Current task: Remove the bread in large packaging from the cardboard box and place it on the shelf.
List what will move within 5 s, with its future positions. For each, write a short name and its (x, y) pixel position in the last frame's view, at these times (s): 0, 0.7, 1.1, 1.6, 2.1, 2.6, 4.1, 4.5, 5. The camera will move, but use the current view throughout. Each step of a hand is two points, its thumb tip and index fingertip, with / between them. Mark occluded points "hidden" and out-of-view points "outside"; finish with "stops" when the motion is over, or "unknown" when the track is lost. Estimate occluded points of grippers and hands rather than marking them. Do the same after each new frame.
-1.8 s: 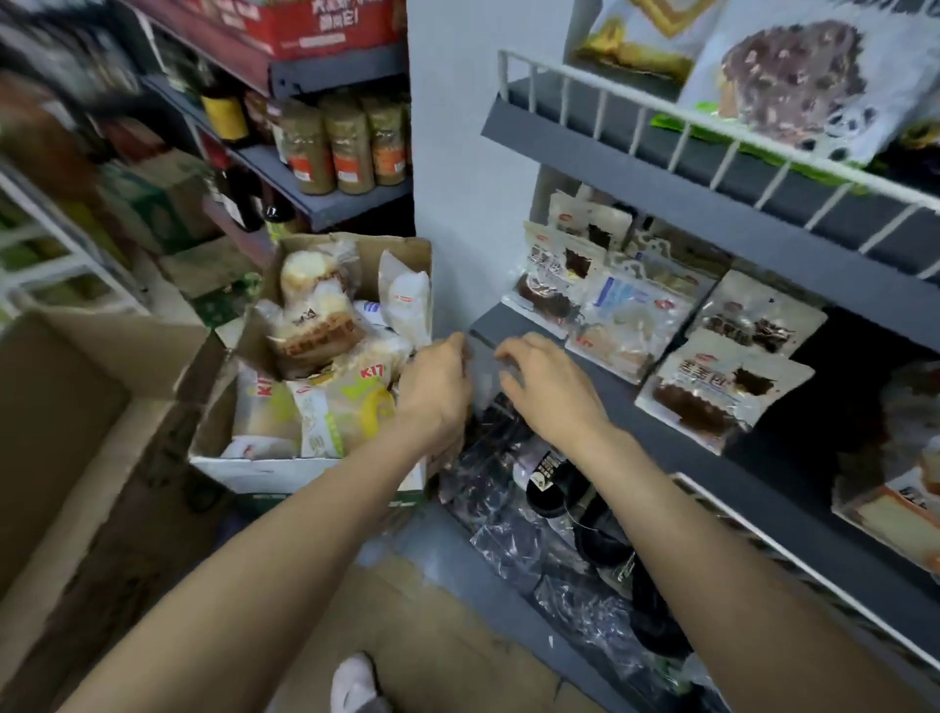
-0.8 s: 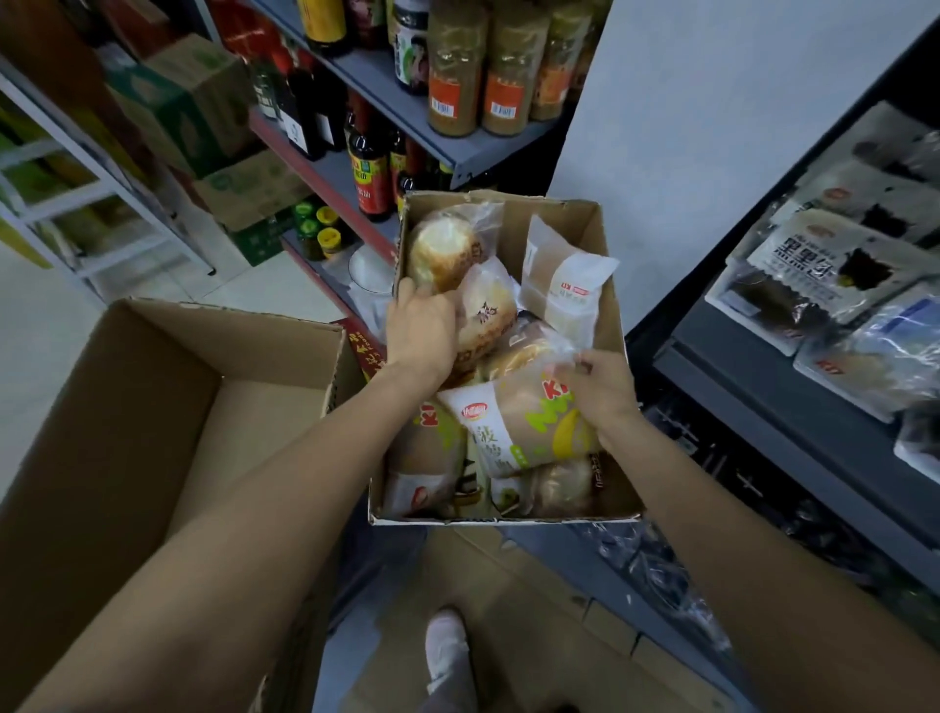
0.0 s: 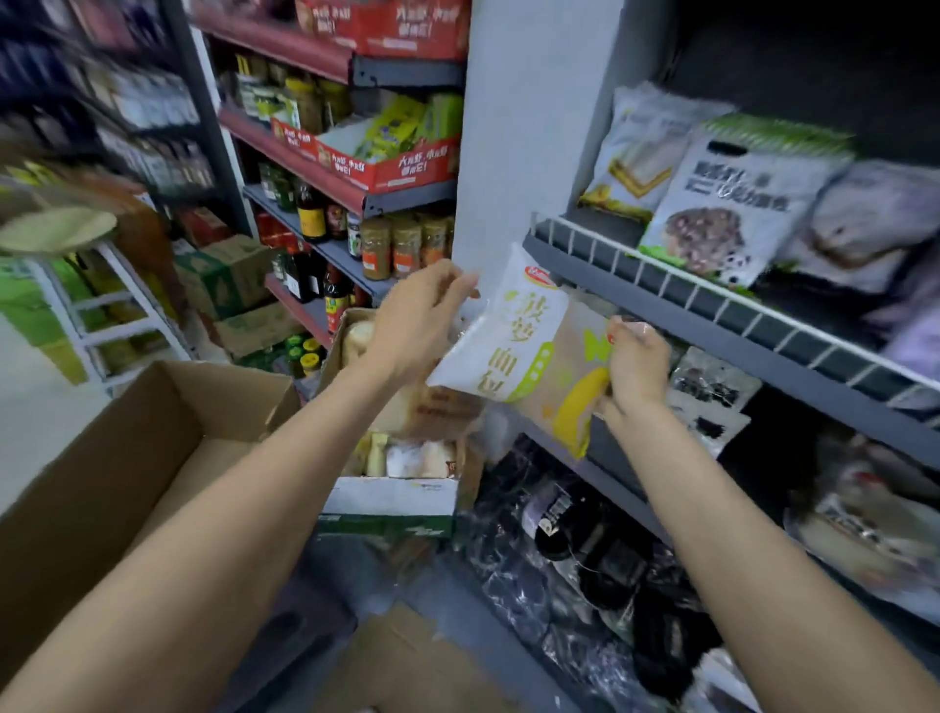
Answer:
white and yellow pineapple bread bag: (529, 353) outside hidden hidden hidden outside outside outside outside
clear bag of golden bread with red lettering: (433, 409) outside hidden hidden outside outside outside outside outside

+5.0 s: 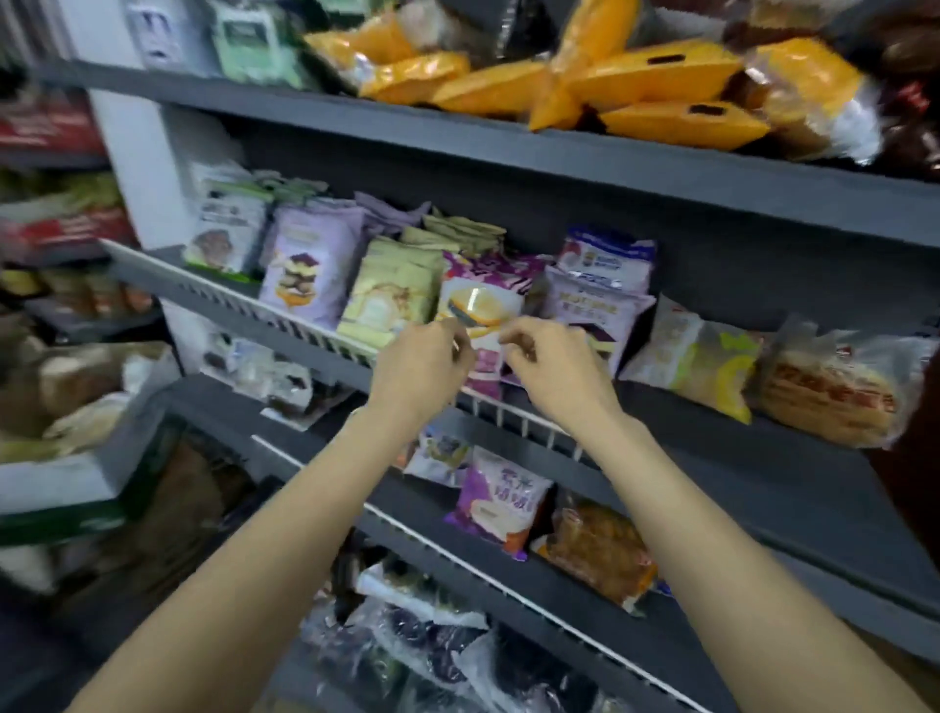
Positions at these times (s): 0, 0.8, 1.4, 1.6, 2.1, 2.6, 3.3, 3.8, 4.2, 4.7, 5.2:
white and yellow pineapple bread bag: hidden hidden (3, 483) outside (72, 404) (183, 338) (619, 371) (678, 340) (674, 341) (686, 328) (667, 370)
clear bag of golden bread with red lettering: hidden (10, 399) (72, 420) (42, 398) (7, 317) (69, 304) (689, 478) (880, 423) (881, 425) (881, 425) (870, 420)
left hand: (467, 339)/(462, 345) outside outside outside outside (65, 225)/(50, 233) (569, 241)/(570, 254) (649, 241)/(650, 251) (640, 258)/(661, 263) (739, 308)/(697, 262) (692, 363)/(726, 336)
right hand: (511, 345)/(495, 339) (21, 406)/(31, 408) (87, 407)/(101, 405) (67, 376)/(64, 381) (59, 272)/(43, 286) (155, 233)/(114, 256) (720, 330)/(748, 341) (829, 334)/(831, 323) (785, 311)/(772, 310) (774, 310)/(755, 314) (810, 379)/(811, 344)

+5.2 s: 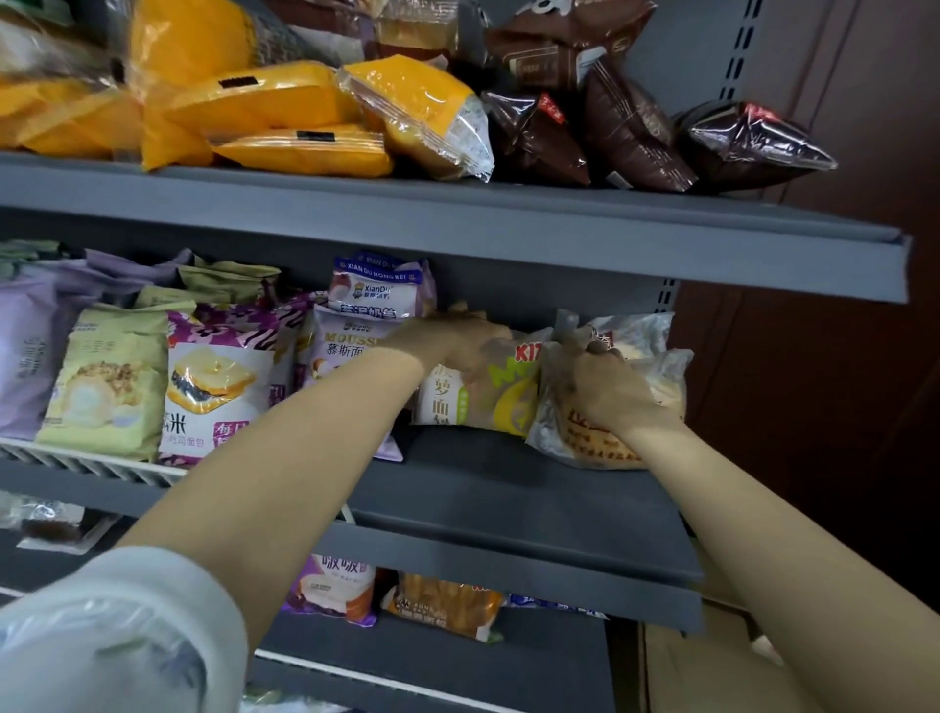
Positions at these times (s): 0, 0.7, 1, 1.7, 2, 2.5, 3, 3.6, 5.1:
white and yellow pineapple bread bag: (482, 382) (507, 356) stops
white and yellow pineapple bread bag: outside outside outside outside outside outside outside outside (363, 373)
pale yellow mousse bread bag: outside outside outside outside outside outside outside outside (49, 526)
left hand: (476, 380)/(504, 346) (320, 352)/(336, 331) outside outside outside outside outside outside (217, 385)/(176, 408)
right hand: (575, 375)/(575, 339) (388, 360)/(385, 337) outside outside outside outside outside outside (261, 370)/(386, 341)

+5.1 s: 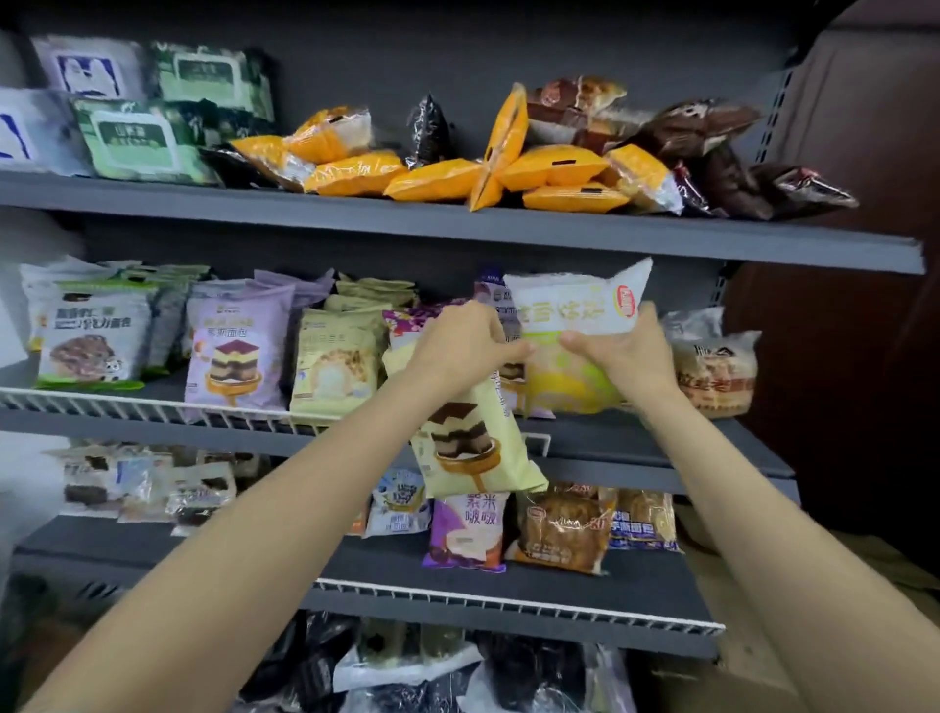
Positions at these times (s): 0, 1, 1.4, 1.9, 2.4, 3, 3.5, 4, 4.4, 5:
white and yellow pineapple bread bag: (576, 341) (619, 380) (635, 378) (635, 378) (610, 383) (638, 377) stops
pale yellow mousse bread bag: (463, 423) (544, 372) (542, 358) (517, 380) (520, 381) (512, 377) stops
left hand: (534, 340)/(491, 360) (599, 309)/(574, 319) (580, 276)/(561, 265) (535, 407)/(529, 320) (532, 415)/(540, 325) (486, 361)/(481, 340) (10, 484)/(24, 487) outside outside outside
right hand: (552, 332)/(604, 317) (598, 375)/(572, 327) (544, 365)/(552, 346) (537, 377)/(553, 359) (581, 362)/(571, 329) (544, 351)/(536, 330) (66, 478)/(64, 479) outside outside outside

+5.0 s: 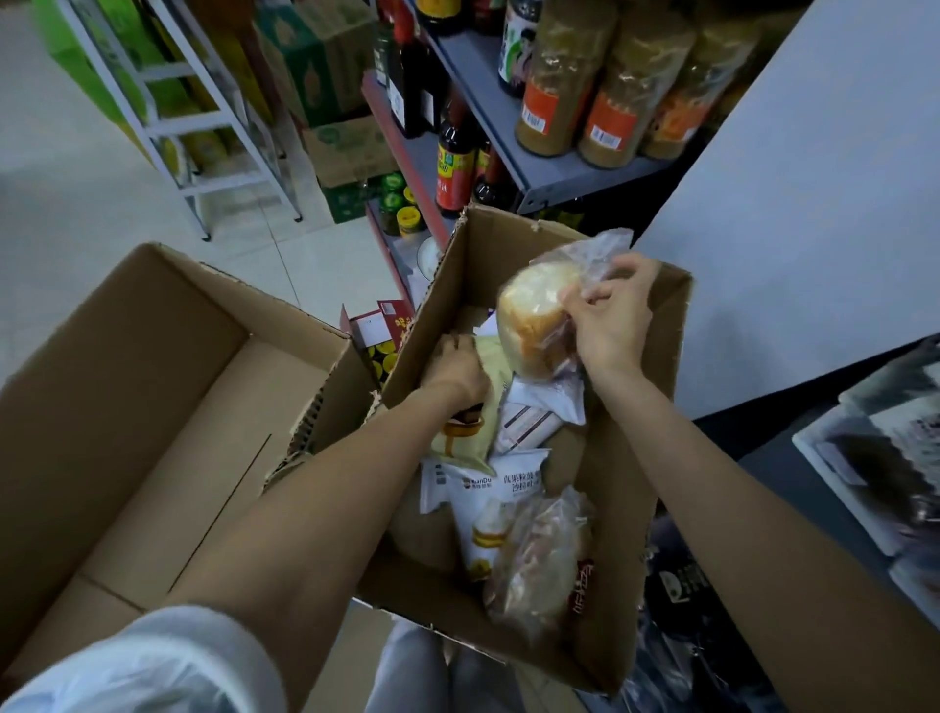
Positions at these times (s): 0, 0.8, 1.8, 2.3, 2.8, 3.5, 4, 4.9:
pale yellow mousse bread bag: (470, 407) (504, 442) hidden hidden hidden hidden hidden hidden
clear bag of golden bread with red lettering: (549, 309) (611, 331) hidden hidden hidden hidden hidden hidden
left hand: (486, 377)/(464, 330) (501, 325)/(515, 295) unknown
right hand: (569, 288)/(604, 262) (619, 318)/(672, 320) unknown

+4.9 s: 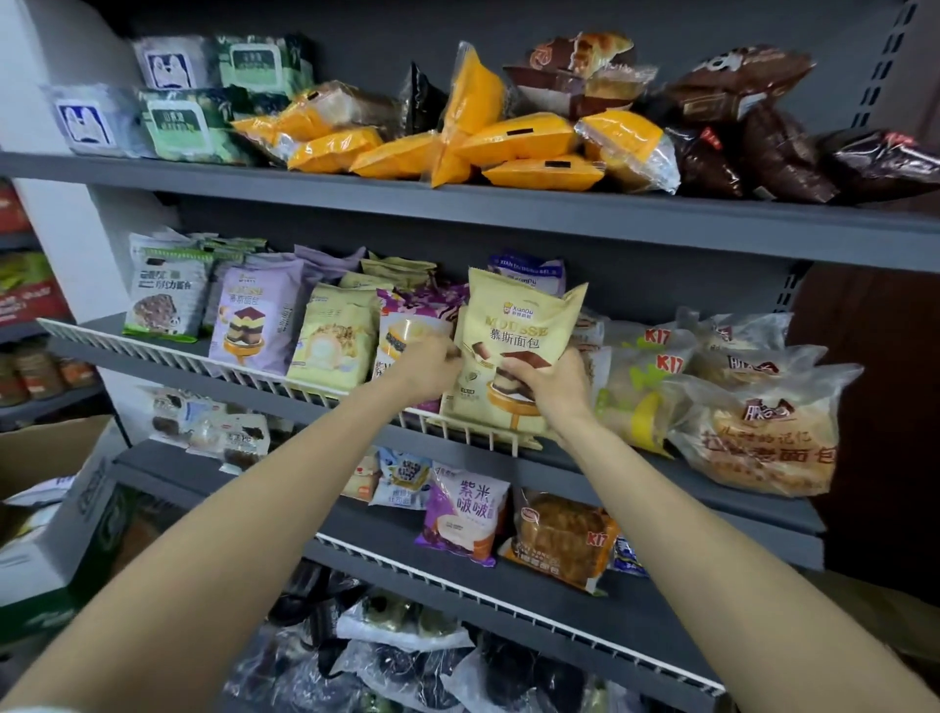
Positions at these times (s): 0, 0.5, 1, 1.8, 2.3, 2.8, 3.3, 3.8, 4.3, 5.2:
pale yellow mousse bread bag: (467, 404) (484, 420) (482, 417) hidden hidden hidden hidden hidden hidden hidden
pale yellow mousse bread bag: (517, 345) (498, 347) (496, 348) (491, 358) (495, 350) hidden hidden hidden hidden hidden
clear bag of golden bread with red lettering: hidden hidden hidden hidden hidden hidden outside (53, 559) (6, 490) outside
white bread bag with yellow picture: hidden hidden hidden hidden hidden hidden outside (21, 574) outside outside
left hand: (453, 356)/(453, 373) (475, 400)/(451, 380) (472, 408)/(452, 380) (459, 410)/(444, 347) (402, 376)/(403, 369) (25, 399)/(29, 410) outside outside outside outside
right hand: (502, 359)/(528, 354) (475, 408)/(514, 362) (484, 398)/(526, 344) (480, 420)/(533, 364) (440, 382)/(441, 341) (56, 413)/(53, 409) outside (54, 520)/(57, 526) (29, 443)/(23, 455) (49, 350)/(68, 362)

